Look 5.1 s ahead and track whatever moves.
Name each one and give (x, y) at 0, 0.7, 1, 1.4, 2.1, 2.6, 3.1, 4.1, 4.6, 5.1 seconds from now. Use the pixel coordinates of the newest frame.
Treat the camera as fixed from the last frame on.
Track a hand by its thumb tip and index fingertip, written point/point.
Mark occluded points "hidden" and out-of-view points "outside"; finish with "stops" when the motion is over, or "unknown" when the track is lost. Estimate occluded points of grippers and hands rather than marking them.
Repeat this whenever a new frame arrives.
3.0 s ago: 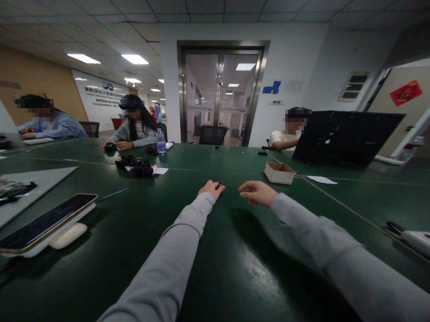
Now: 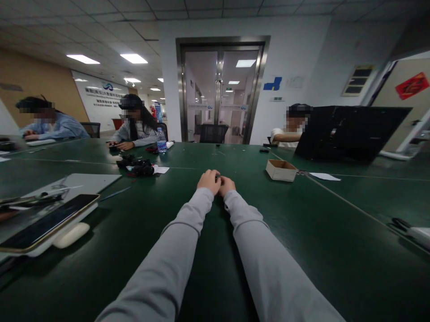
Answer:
left hand: (218, 179)/(219, 174) (213, 179)/(212, 179) (211, 175)/(210, 183) (209, 175)/(210, 185) (216, 178)/(215, 180) (214, 175)/(213, 183) (214, 176)/(213, 185) (214, 176)/(213, 185) (216, 178)/(215, 182) (216, 177)/(215, 176)
right hand: (217, 187)/(214, 182) (216, 182)/(216, 178) (216, 184)/(217, 177) (217, 186)/(217, 177) (220, 182)/(220, 176) (220, 183)/(220, 176) (219, 182)/(220, 176) (218, 182)/(219, 177) (219, 178)/(221, 177) (219, 178)/(221, 178)

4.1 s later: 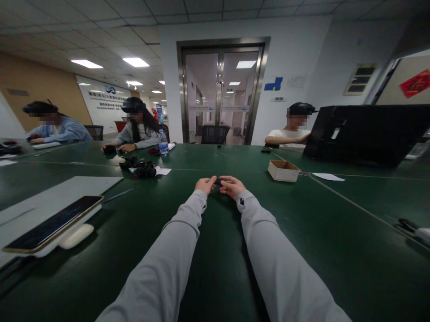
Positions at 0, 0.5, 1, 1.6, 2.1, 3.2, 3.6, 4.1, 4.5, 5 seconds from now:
left hand: (216, 176)/(215, 186) (218, 179)/(216, 183) (217, 178)/(216, 177) stops

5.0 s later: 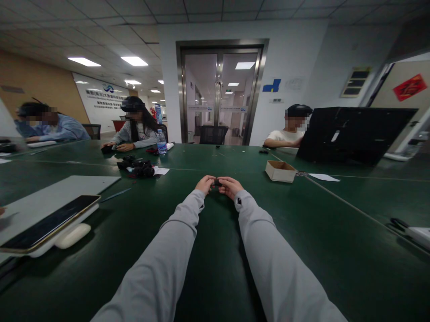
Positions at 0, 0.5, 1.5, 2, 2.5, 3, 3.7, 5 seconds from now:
right hand: (218, 181)/(219, 179) (219, 182)/(218, 179) (213, 188)/(213, 183) (212, 190)/(215, 186) (214, 189)/(213, 182) (211, 192)/(214, 189) (211, 193)/(215, 189) (216, 188)/(216, 182)

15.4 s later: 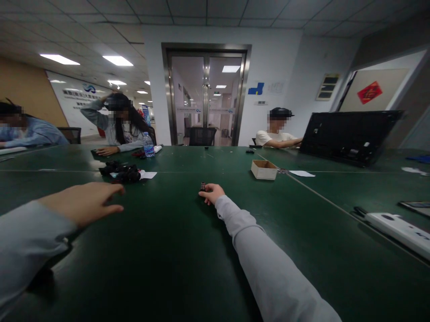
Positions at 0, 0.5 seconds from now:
left hand: (119, 205)/(120, 194) (204, 183)/(208, 181)

